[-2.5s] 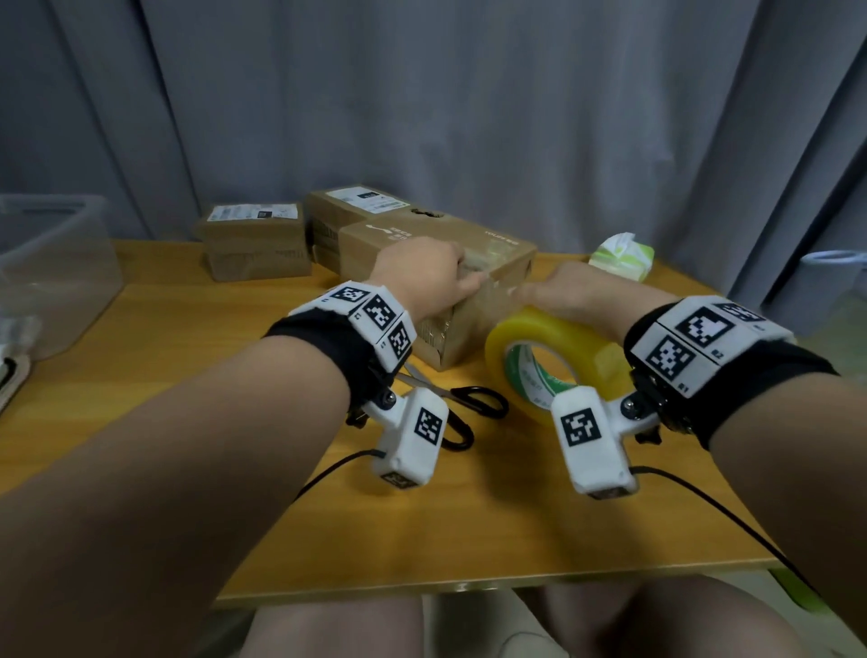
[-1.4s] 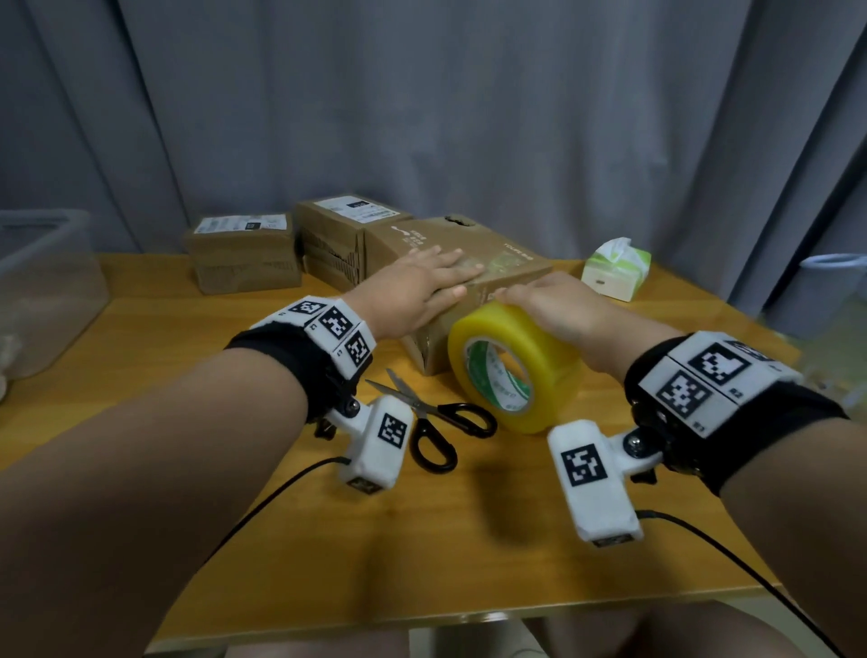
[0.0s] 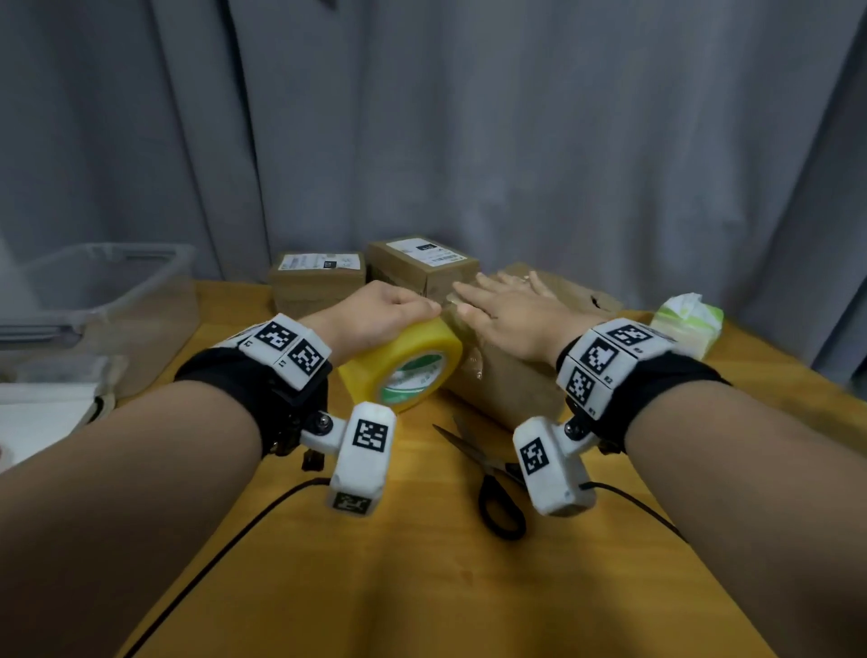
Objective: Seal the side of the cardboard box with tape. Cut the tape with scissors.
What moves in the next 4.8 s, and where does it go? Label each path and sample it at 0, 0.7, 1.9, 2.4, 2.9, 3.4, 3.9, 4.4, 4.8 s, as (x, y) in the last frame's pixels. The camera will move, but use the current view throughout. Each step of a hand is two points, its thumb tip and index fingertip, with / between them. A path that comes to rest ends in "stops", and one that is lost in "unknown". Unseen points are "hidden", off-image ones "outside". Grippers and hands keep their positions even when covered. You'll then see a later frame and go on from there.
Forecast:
large cardboard box: (528, 339) (557, 344) (560, 338) (548, 335) stops
yellowish packing tape roll: (404, 364) (412, 382) (425, 375) (432, 378) (432, 388) (421, 377) (416, 374) (404, 386) (398, 386)
black-handled scissors: (488, 473) (488, 473) (488, 473) (500, 468) (552, 430) (539, 326) (472, 300) (473, 298) (463, 294)
left hand: (444, 301)/(445, 315) (436, 323)/(422, 333) (446, 305)/(443, 327) (468, 304)/(442, 320) (476, 329)/(451, 334) (446, 313)/(431, 339) (442, 315)/(424, 343) (431, 337)/(412, 351) (438, 340)/(415, 355)
right hand: (461, 303)/(456, 280) (493, 306)/(490, 285) (483, 295)/(495, 300) (486, 497)/(513, 453) (557, 440)/(567, 440) (516, 346)/(534, 338) (475, 319)/(486, 291) (474, 314)/(483, 291) (468, 309)/(477, 282)

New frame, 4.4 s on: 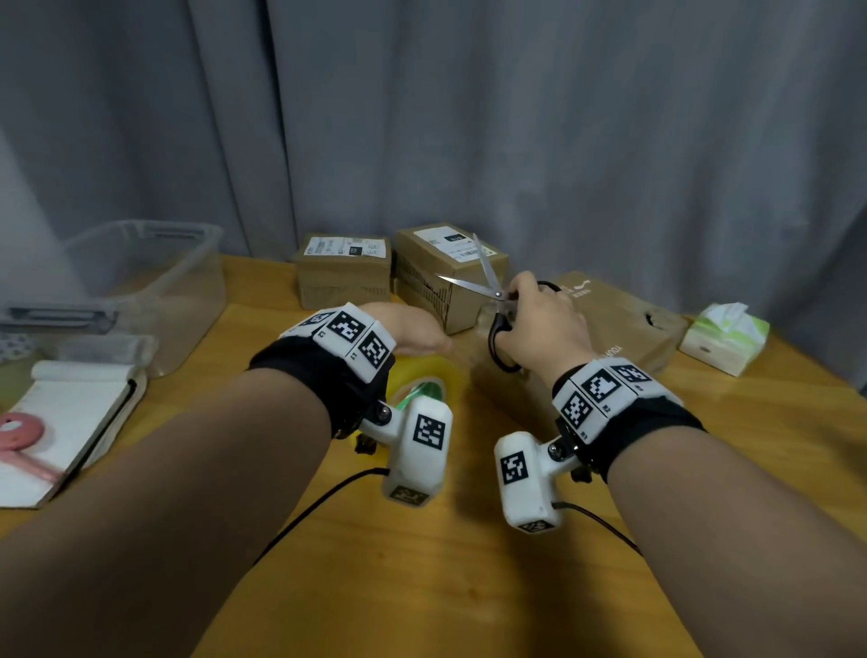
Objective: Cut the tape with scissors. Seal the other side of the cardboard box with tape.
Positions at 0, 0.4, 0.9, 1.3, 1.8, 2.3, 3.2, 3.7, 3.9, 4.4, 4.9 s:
large cardboard box: (583, 339) (583, 339) (583, 339) (583, 339) (583, 339) (583, 339) (583, 339) (583, 339) (569, 341) (568, 350) (568, 350)
yellowish packing tape roll: (423, 391) (417, 390) (422, 389) (416, 393) (420, 399) (419, 399) (395, 403) (397, 385) (400, 382) (392, 386) (386, 394)
black-handled scissors: (500, 301) (490, 296) (517, 271) (579, 403) (566, 419) (520, 402) (498, 439) stops
left hand: (453, 344)/(433, 354) (460, 346)/(436, 358) (445, 342)/(438, 353) (454, 352)/(437, 348) (459, 358)/(445, 357) (455, 358)/(445, 358) (439, 346)/(432, 353) (435, 320)/(421, 328) (438, 317)/(426, 325) (438, 320)/(427, 325) (424, 335)/(422, 321)
right hand: (499, 322)/(510, 297) (494, 314)/(505, 286) (491, 281)/(528, 273) (532, 393)/(557, 435) (529, 410)/(546, 445) (474, 379)/(506, 424) (488, 456)/(516, 424) (485, 298)/(501, 278) (485, 328)/(501, 291) (452, 300)/(469, 275) (423, 316)/(430, 332)

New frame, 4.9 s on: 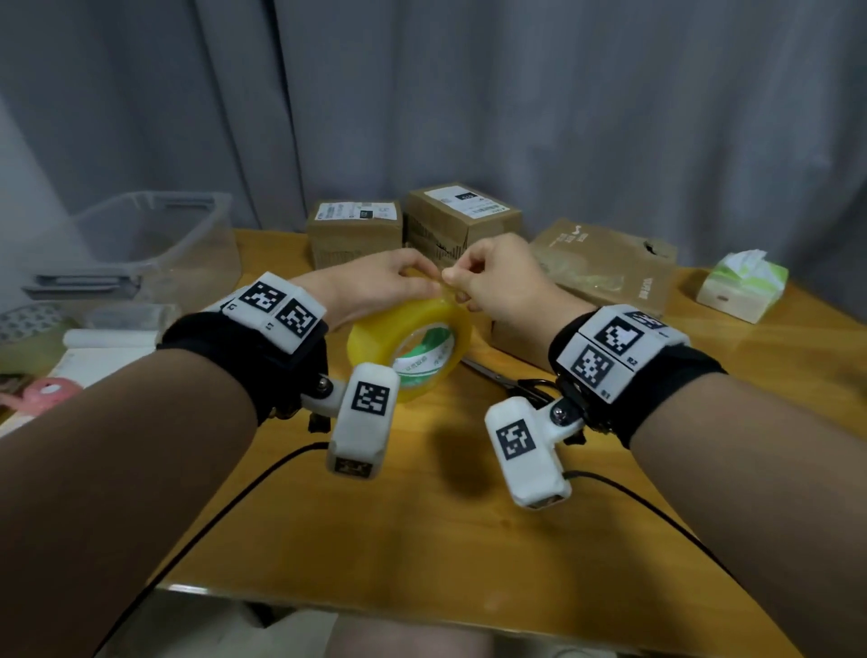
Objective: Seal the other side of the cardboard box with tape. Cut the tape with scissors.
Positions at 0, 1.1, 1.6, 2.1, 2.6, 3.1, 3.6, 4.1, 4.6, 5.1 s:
large cardboard box: (589, 282) (589, 282) (589, 282) (579, 312) (592, 305) (608, 307) stops
yellowish packing tape roll: (410, 345) (411, 336) (420, 339) (345, 319) (370, 340) stops
black-handled scissors: (512, 384) (512, 384) (512, 384) (512, 384) (525, 398) (613, 304) (696, 240) (677, 244) (687, 243) (678, 245)
left hand: (446, 285)/(442, 273) (452, 275)/(444, 285) (462, 291)/(453, 289) (430, 314)/(420, 300) (497, 393)/(497, 385) (595, 300)/(588, 298) (644, 183)/(634, 171) (626, 288)/(632, 266) (636, 266)/(635, 260) (606, 243)/(603, 241)
right hand: (444, 266)/(452, 281) (453, 284)/(454, 276) (465, 288)/(474, 302) (534, 276)/(556, 249) (612, 327)/(611, 251) (623, 314)/(605, 264) (707, 247)/(705, 211) (674, 270)/(670, 249) (660, 270)/(677, 252) (650, 284)/(672, 256)

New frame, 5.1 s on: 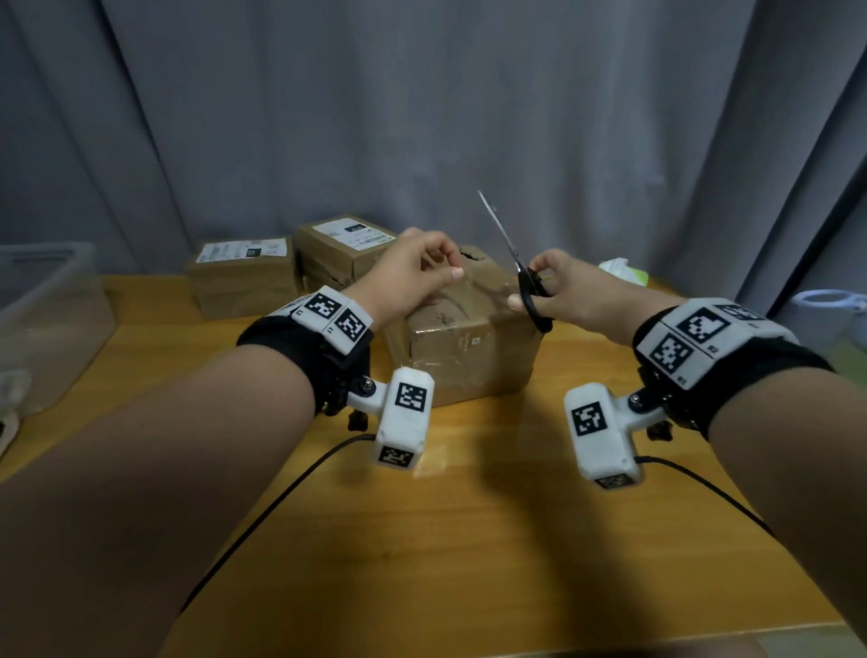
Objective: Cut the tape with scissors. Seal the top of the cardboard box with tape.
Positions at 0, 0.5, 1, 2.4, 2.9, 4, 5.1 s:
large cardboard box: (463, 328) (463, 328) (463, 328) (463, 328) (463, 328) (446, 374) (388, 358)
black-handled scissors: (520, 267) (489, 332) (513, 335) (623, 386) (624, 421) hidden hidden
small scrap of clear tape: hidden hidden hidden (567, 401) (566, 446) hidden hidden
left hand: (463, 269)/(458, 268) (472, 267)/(467, 262) (485, 264)/(481, 262) (550, 381)/(546, 377) (572, 355)/(555, 384) (377, 308)/(392, 284) (400, 312)/(412, 328)
right hand: (503, 303)/(524, 275) (458, 368)/(523, 360) (478, 354)/(532, 351) (628, 385)/(651, 379) (615, 382)/(635, 391) (485, 304)/(490, 298) (404, 343)/(422, 342)

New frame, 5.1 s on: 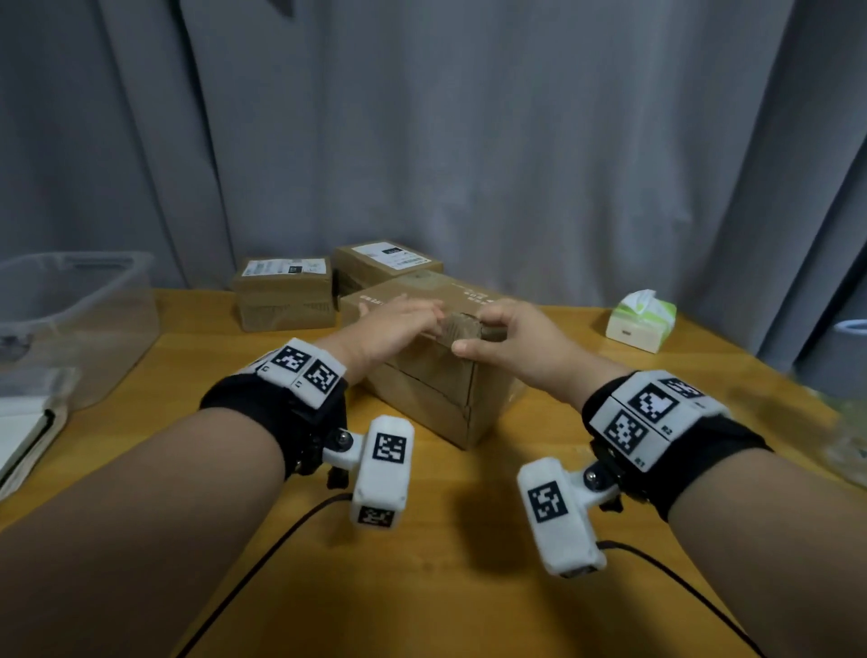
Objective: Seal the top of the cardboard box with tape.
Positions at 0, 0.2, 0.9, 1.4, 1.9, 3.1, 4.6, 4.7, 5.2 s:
large cardboard box: (440, 358) (454, 356) (477, 352) stops
yellowish packing tape roll: (326, 399) (326, 399) (326, 399) (326, 399) (326, 399) (340, 355) (364, 357) (365, 357) (375, 374)
left hand: (444, 321)/(456, 337) (457, 317)/(440, 340) (464, 317)/(442, 299) (405, 307)/(424, 305) (360, 328)/(342, 326) (348, 275)/(353, 309) (420, 304)/(373, 310) (422, 306)/(374, 309) (425, 318)/(384, 330)
right hand: (449, 350)/(467, 350) (483, 307)/(476, 306) (468, 316)/(513, 298) (416, 305)/(481, 296) (456, 305)/(475, 305) (393, 269)/(404, 285) (498, 304)/(506, 305) (503, 306)/(508, 309) (501, 280)/(514, 263)

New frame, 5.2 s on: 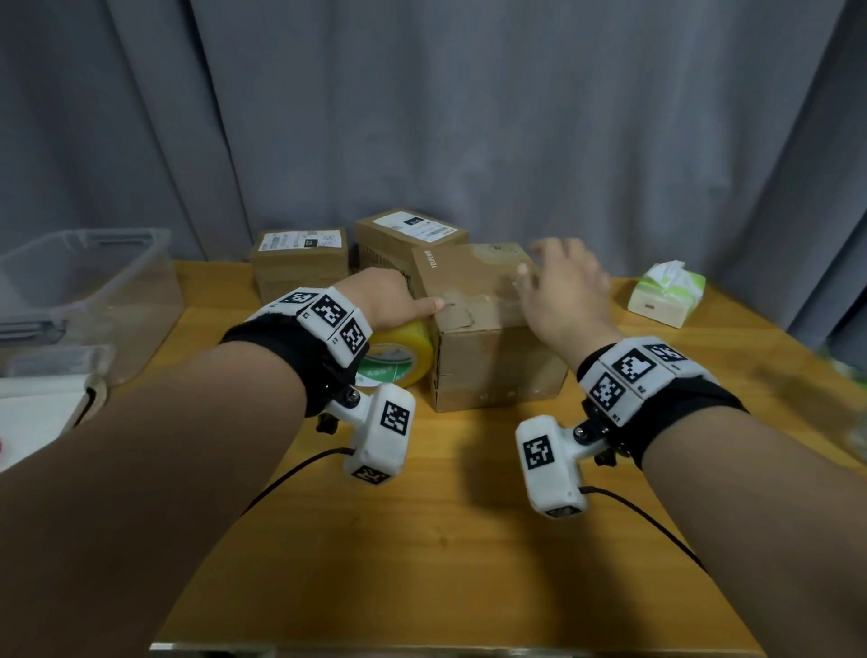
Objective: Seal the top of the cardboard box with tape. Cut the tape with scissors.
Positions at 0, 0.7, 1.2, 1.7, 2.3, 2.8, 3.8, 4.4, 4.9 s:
large cardboard box: (490, 327) (503, 326) (504, 319) (503, 320) (502, 322) (503, 320) (508, 322) (510, 323) (508, 339)
yellowish packing tape roll: (393, 355) (419, 362) (404, 366) (385, 389) (397, 388) (392, 385) (394, 382) (390, 380) (393, 395)
left hand: (443, 300)/(401, 310) (460, 295)/(438, 295) (441, 345)/(424, 311) (434, 353)/(426, 331) (444, 353)/(433, 341) (434, 350)/(432, 322) (438, 357)/(425, 316) (433, 349)/(420, 315) (449, 325)/(435, 291)
right hand: (521, 261)/(535, 242) (465, 287)/(477, 261) (463, 295)/(467, 271) (464, 294)/(470, 270) (455, 304)/(469, 270) (448, 322)/(470, 273) (455, 322)/(477, 272) (455, 304)/(468, 275) (550, 332)/(558, 289)

